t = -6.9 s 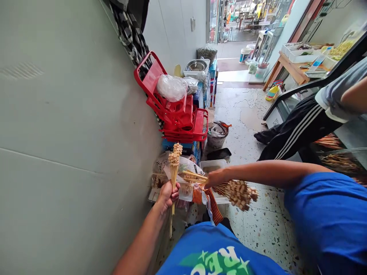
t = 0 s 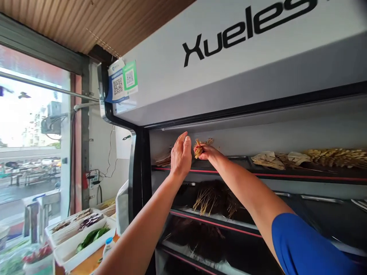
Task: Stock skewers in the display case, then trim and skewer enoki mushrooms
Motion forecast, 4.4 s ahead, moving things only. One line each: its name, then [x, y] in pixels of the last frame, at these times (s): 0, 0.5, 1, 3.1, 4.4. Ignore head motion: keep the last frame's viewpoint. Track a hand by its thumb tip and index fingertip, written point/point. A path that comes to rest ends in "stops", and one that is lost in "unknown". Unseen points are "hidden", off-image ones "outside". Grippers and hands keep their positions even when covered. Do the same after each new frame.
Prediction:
bunch of pale meat skewers: [200, 149] [222, 145] [278, 175] [283, 210] [287, 219]
left hand: [187, 137]/[188, 132] [181, 153]/[185, 148] [203, 211]/[205, 204] [318, 249]/[305, 227] [318, 251]/[288, 225]
right hand: [195, 147]/[197, 143] [215, 143]/[216, 140] [262, 173]/[262, 175] [281, 204]/[287, 211] [286, 203]/[290, 212]

